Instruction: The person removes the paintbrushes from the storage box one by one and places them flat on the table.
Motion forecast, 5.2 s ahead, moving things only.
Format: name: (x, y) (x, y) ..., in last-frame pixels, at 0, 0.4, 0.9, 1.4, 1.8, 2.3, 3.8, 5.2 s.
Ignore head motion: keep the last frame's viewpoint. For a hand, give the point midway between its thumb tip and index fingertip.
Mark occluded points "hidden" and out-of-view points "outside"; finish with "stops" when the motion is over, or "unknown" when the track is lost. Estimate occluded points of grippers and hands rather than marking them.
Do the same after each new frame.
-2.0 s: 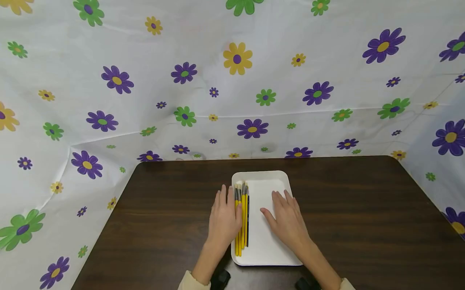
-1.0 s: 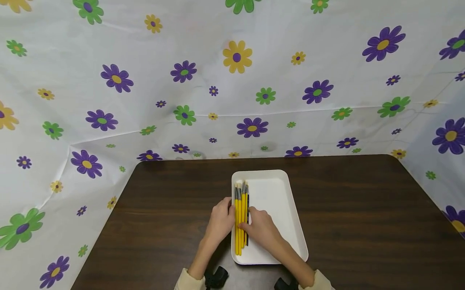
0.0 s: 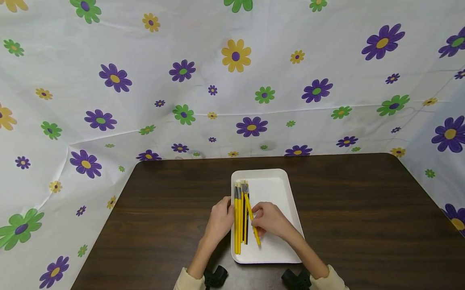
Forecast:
thick yellow paintbrush: (251, 214) (259, 207) (270, 199) (286, 192) (296, 191) (306, 194) (311, 203) (312, 203)
right hand: (255, 220) (263, 215) (276, 208) (291, 201) (301, 199) (312, 201) (319, 213) (270, 211)

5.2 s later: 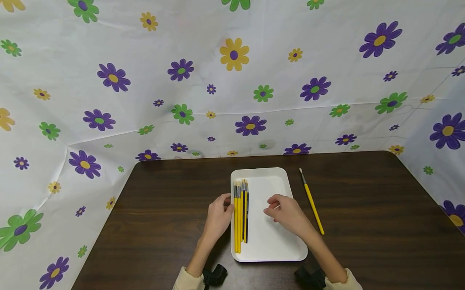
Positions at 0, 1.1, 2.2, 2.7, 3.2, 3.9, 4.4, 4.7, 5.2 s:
thin yellow paintbrush: (246, 211) (243, 211) (244, 211) (249, 209) (258, 197) (288, 187) (307, 185) (315, 188) (325, 196)
right hand: (270, 209) (244, 222) (246, 220) (253, 220) (263, 212) (291, 199) (313, 200) (321, 201) (331, 209)

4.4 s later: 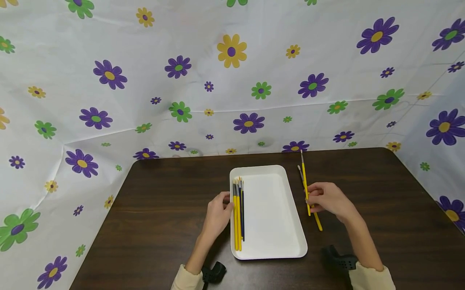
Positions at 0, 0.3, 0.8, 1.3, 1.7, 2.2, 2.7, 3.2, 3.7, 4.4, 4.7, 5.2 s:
thin yellow paintbrush: (305, 182) (313, 185) (323, 192) stops
right hand: (311, 197) (320, 198) (329, 206) (329, 207) (328, 200) (316, 189) (296, 190) (273, 201) (264, 207) (253, 218) (247, 217) (245, 211)

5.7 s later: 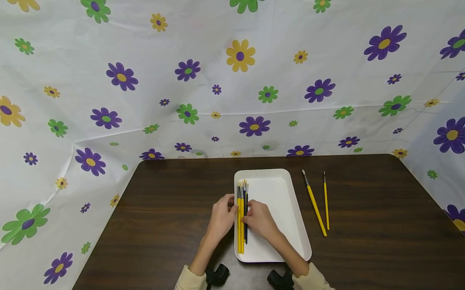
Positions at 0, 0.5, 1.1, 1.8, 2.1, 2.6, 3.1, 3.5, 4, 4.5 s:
thick yellow paintbrush: (242, 216) (242, 216) (248, 216) (264, 199) (276, 193) (301, 186) (318, 188) (322, 196) (321, 199) (317, 200)
right hand: (247, 213) (245, 216) (251, 213) (267, 199) (279, 193) (304, 186) (323, 190) (328, 196) (327, 199) (326, 195)

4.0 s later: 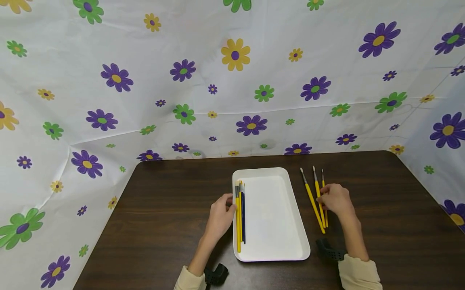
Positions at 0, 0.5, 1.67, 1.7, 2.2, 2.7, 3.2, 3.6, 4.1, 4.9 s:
right hand: (325, 197) (324, 193) (274, 196) (273, 196) (257, 201) (247, 208) (244, 213) (241, 215) (240, 217) (245, 215)

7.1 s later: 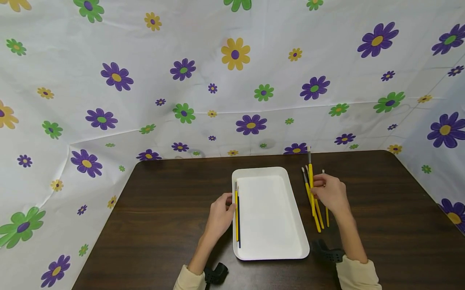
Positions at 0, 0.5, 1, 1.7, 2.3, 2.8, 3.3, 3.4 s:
thick yellow flat paintbrush: (312, 181) (320, 187) (321, 193) stops
right hand: (317, 186) (326, 190) (328, 194) (325, 189) (310, 184) (283, 189) (257, 203) (254, 206)

